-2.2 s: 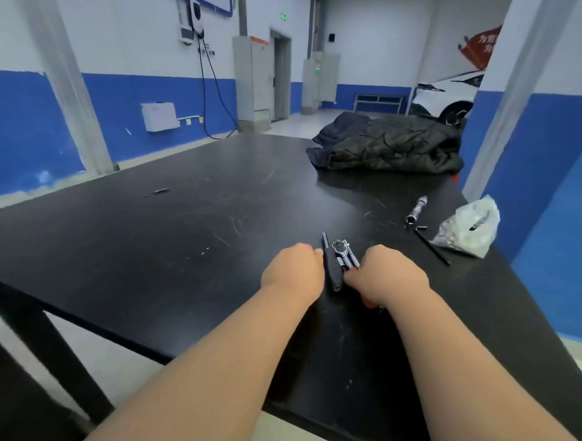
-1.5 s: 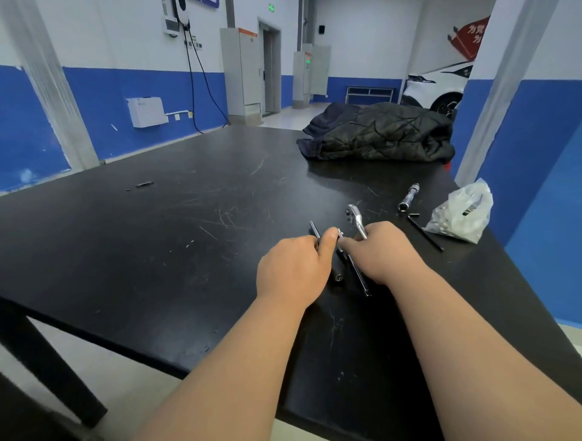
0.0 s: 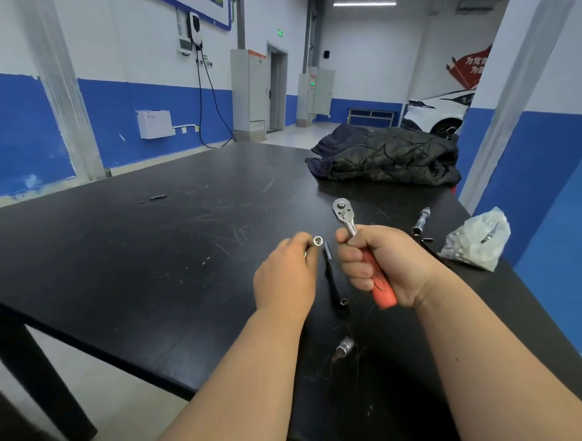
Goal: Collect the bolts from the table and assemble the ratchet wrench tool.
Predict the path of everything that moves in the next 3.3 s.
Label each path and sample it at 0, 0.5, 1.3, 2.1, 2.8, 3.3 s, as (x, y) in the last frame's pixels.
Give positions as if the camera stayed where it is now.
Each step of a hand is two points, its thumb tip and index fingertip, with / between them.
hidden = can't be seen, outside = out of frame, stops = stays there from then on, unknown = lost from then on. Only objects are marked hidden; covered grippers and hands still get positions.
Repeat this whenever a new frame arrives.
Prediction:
red-handled ratchet wrench: (366, 255) (352, 293) (366, 293) (384, 372) hidden hidden
left hand: (312, 239)/(310, 242) (311, 252)/(316, 259) (320, 249)/(318, 252) (310, 279)/(311, 276) outside outside
right hand: (345, 246)/(339, 239) (320, 235)/(318, 267) (330, 246)/(344, 278) (328, 276)/(341, 322) outside outside

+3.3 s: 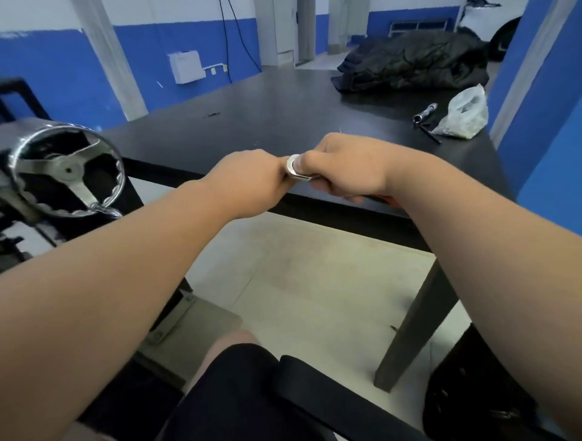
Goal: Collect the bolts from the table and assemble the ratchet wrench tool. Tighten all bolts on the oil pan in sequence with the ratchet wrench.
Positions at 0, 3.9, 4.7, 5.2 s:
red-handled ratchet wrench: (346, 185) hidden outside outside
right hand: (290, 159)/(323, 187) outside outside outside

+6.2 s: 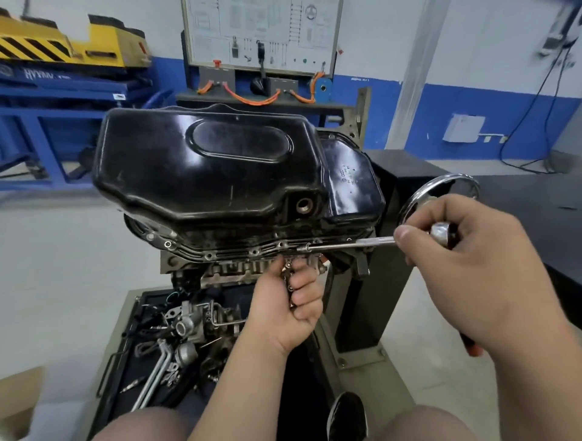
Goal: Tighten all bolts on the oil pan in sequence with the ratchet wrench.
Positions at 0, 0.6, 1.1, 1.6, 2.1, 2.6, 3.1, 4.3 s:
bunch of small metal bolts: (288, 280) (284, 302) (270, 309) (267, 314) (284, 301) (296, 286) (288, 280) (287, 282)
red-handled ratchet wrench: (459, 296) (448, 283) (431, 286) (424, 286) (386, 292) (386, 280) (351, 255) (320, 253)
chrome extension bar: (364, 243) (362, 274) (349, 281) (341, 284) (329, 276) (335, 260) (311, 248) (290, 245)
small bit socket: (303, 249) (303, 274) (288, 281) (278, 286) (288, 269) (293, 248) (279, 242) (267, 240)
small metal bolt: hidden (287, 264) (275, 270) (273, 275) (289, 263) (296, 251) (290, 245) (286, 242)
left hand: (290, 256)/(300, 268) (284, 243)/(289, 276) (273, 252)/(277, 280) (274, 256)/(275, 283) (285, 244)/(289, 269) (290, 247)/(306, 247) (288, 241)/(293, 247) (285, 240)/(287, 252)
right hand: (397, 229)/(404, 244) (395, 274)/(403, 285) (377, 279)/(383, 273) (371, 282)/(378, 278) (344, 291)/(353, 281) (349, 277)/(353, 274) (329, 269)/(321, 244) (297, 254)/(273, 219)

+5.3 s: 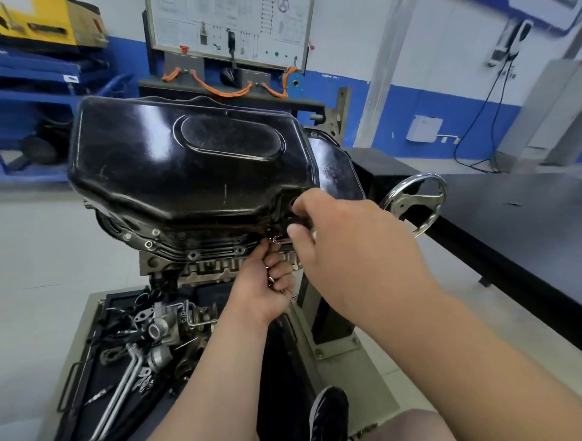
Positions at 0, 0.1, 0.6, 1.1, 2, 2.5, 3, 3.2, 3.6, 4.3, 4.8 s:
bunch of small metal bolts: (270, 280) (270, 279) (263, 280) (256, 278) (253, 293) (252, 301) (257, 307) (262, 310) (257, 307) (250, 311) (251, 316)
red-handled ratchet wrench: hidden hidden hidden (330, 220) (393, 335) (403, 357) (411, 355) (414, 352) (416, 352) (413, 350) (415, 359)
chrome extension bar: (287, 240) (290, 239) (296, 237) (299, 233) (304, 250) (298, 266) (308, 260) (315, 258) (319, 256) (313, 257) (314, 265)
small bit socket: (276, 240) (275, 239) (275, 239) (276, 239) (262, 260) (253, 280) (265, 272) (270, 269) (272, 267) (261, 269) (262, 277)
small metal bolt: hidden hidden hidden hidden hidden hidden hidden hidden (265, 272) (253, 270) (254, 274)
left hand: (271, 240)/(275, 248) (269, 241)/(275, 247) (266, 243)/(276, 249) (259, 260)/(267, 255) (246, 255)/(262, 265) (240, 258)/(253, 270) (249, 267)/(259, 271) (262, 268)/(266, 273) (266, 269)/(267, 272) (254, 261)/(256, 275) (259, 262)/(258, 279)
right hand: (287, 222)/(291, 207) (297, 234)/(285, 202) (300, 233)/(290, 200) (305, 214)/(297, 196) (314, 237)/(308, 233) (311, 251)/(305, 254) (324, 244)/(317, 244) (332, 242)/(327, 243) (337, 239)/(329, 240) (335, 239)/(329, 241) (334, 247)/(331, 251)

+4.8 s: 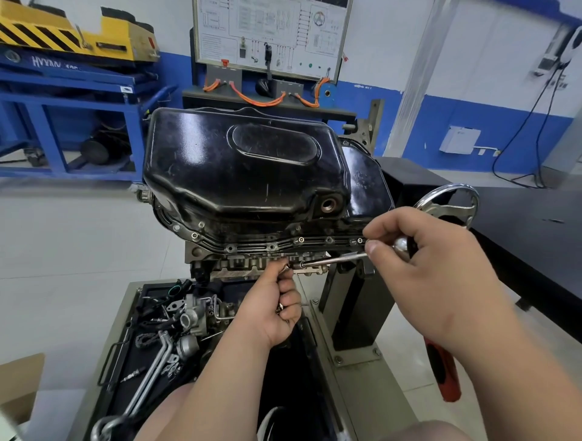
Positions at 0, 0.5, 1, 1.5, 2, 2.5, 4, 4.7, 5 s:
bunch of small metal bolts: (279, 307) (280, 309) (279, 302) (279, 282) (276, 280) (273, 283) stops
red-handled ratchet wrench: (435, 347) (442, 351) (431, 350) (364, 280) (346, 267) hidden hidden hidden (389, 347)
chrome extension bar: (344, 258) (349, 260) (345, 260) (326, 265) (315, 258) (294, 248) (287, 249) (290, 247) (291, 246)
small bit socket: (297, 266) (299, 267) (297, 265) (292, 254) (285, 252) (276, 244) (277, 249) stops
small metal bolt: (284, 269) (284, 271) (286, 267) (284, 253) (281, 252) (276, 245) stops
left hand: (289, 259)/(288, 274) (290, 262)/(288, 277) (286, 251)/(285, 271) (277, 247)/(293, 249) (276, 245)/(287, 249) (273, 245)/(282, 252) stops
right hand: (363, 244)/(360, 246) (371, 244)/(368, 246) (366, 244)/(365, 247) (338, 275)/(330, 268) (328, 268)/(315, 258) (301, 236)/(304, 237) (288, 227)/(298, 219) (305, 245)/(288, 222) (297, 234)/(296, 212)

